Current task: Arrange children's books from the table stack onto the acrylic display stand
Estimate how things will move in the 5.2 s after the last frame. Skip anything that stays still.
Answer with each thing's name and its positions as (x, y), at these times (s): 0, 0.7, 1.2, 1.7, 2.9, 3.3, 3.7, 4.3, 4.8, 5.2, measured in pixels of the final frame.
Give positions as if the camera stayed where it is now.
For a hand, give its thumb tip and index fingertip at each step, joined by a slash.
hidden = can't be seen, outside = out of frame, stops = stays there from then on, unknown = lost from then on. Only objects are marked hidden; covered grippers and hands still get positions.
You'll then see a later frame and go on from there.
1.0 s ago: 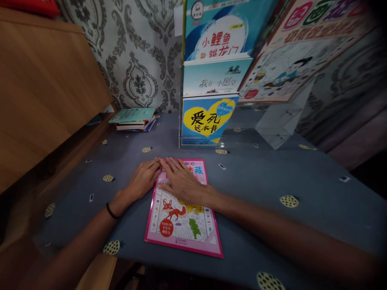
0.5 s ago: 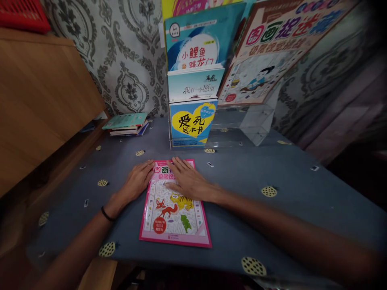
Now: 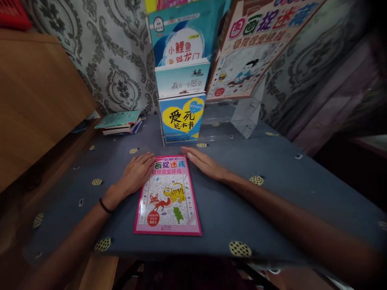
pink picture puzzle book with fox and tiger: (169, 191) (169, 191) (169, 191) (167, 196) (235, 142) (240, 139) (248, 135) (330, 7) (286, 25) (268, 39)
left hand: (156, 167)/(159, 160) (194, 202)/(198, 183) (182, 236)/(192, 215) unknown
right hand: (187, 155)/(178, 149) (185, 157)/(177, 152) (177, 185)/(176, 166) (182, 207)/(179, 182) (270, 153)/(262, 156) (279, 143)/(270, 149) (288, 139)/(277, 139) (381, 8)/(364, 3) (330, 10)/outside (302, 36)/(291, 32)

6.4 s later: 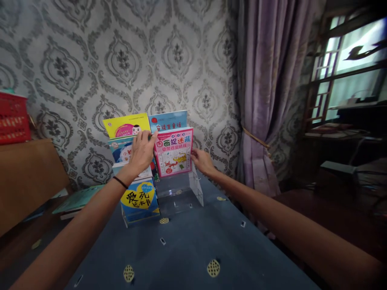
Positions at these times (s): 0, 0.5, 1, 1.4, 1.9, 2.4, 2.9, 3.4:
left hand: (151, 142)/(158, 133) (153, 139)/(154, 134) (155, 136)/(154, 135) stops
right hand: (192, 155)/(187, 153) (187, 150)/(187, 152) (183, 147)/(186, 152) (183, 146)/(186, 149) (184, 148)/(185, 154) (186, 150)/(185, 153) stops

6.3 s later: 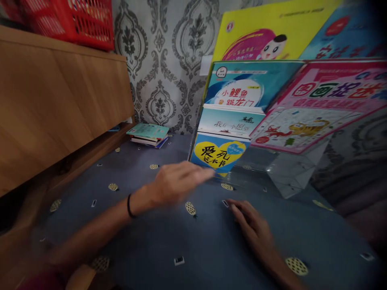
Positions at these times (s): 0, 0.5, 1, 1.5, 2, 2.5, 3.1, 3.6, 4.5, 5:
teal and white Journey to the West book: (148, 130) (150, 129) (147, 134) (147, 194) (173, 259) (173, 240) (156, 251) (145, 238) (169, 227) (175, 227)
left hand: (192, 178)/(210, 173) (161, 139)/(159, 138) (152, 145)/(154, 146) (163, 214)/(163, 214) (184, 255)/(181, 250) (144, 201)/(152, 193) (126, 255)/(134, 245) (123, 258)/(132, 247) (127, 250)/(138, 237) (139, 232)/(144, 233)
right hand: (231, 204)/(224, 201) (233, 204)/(225, 203) (236, 207)/(226, 206) (229, 210)/(220, 209) (189, 225)/(181, 217) (147, 215)/(144, 203) (136, 247)/(122, 237) (132, 250)/(108, 238) (135, 247)/(126, 226) (148, 215)/(143, 198)

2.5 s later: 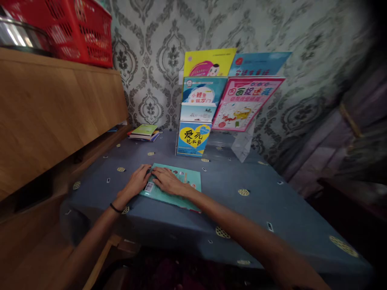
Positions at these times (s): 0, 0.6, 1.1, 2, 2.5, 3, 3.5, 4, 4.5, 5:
teal and white Journey to the West book: (172, 185) (165, 180) (158, 173) (170, 174) (174, 176) (177, 175) (177, 181) stops
left hand: (150, 172)/(154, 167) (143, 198)/(147, 193) (142, 199)/(146, 194) (143, 196)/(150, 189) (150, 185)/(153, 187) (155, 175)/(159, 167) (157, 170)/(160, 164) (169, 178)/(170, 168) (189, 211)/(194, 181) (188, 207)/(199, 191)
right hand: (153, 180)/(149, 174) (149, 194)/(138, 192) (146, 196)/(130, 189) (148, 194)/(140, 186) (153, 178)/(148, 171) (158, 175)/(152, 165) (171, 174)/(166, 165) (183, 174)/(177, 168) (187, 173)/(180, 169) (196, 177)/(189, 170)

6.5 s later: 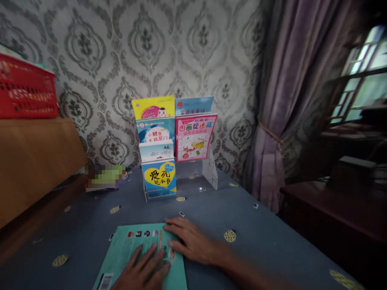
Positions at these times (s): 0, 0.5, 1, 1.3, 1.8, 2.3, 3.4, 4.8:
teal and white Journey to the West book: (143, 258) (142, 252) (148, 245) (146, 252) (151, 249) (150, 262) (151, 231) (151, 231)
right hand: (169, 246)/(162, 229) (170, 242)/(161, 232) (173, 240)/(172, 235) (179, 234)/(168, 233) (162, 231)/(166, 229) (128, 263)/(123, 259) (121, 251)/(117, 235) (158, 209)/(154, 203)

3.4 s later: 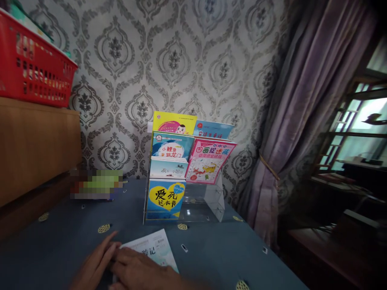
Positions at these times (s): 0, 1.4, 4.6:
left hand: (110, 244)/(117, 233) (137, 274)/(143, 245) unknown
right hand: outside/(102, 269) (161, 240)/(153, 229) (167, 287)/(159, 256)

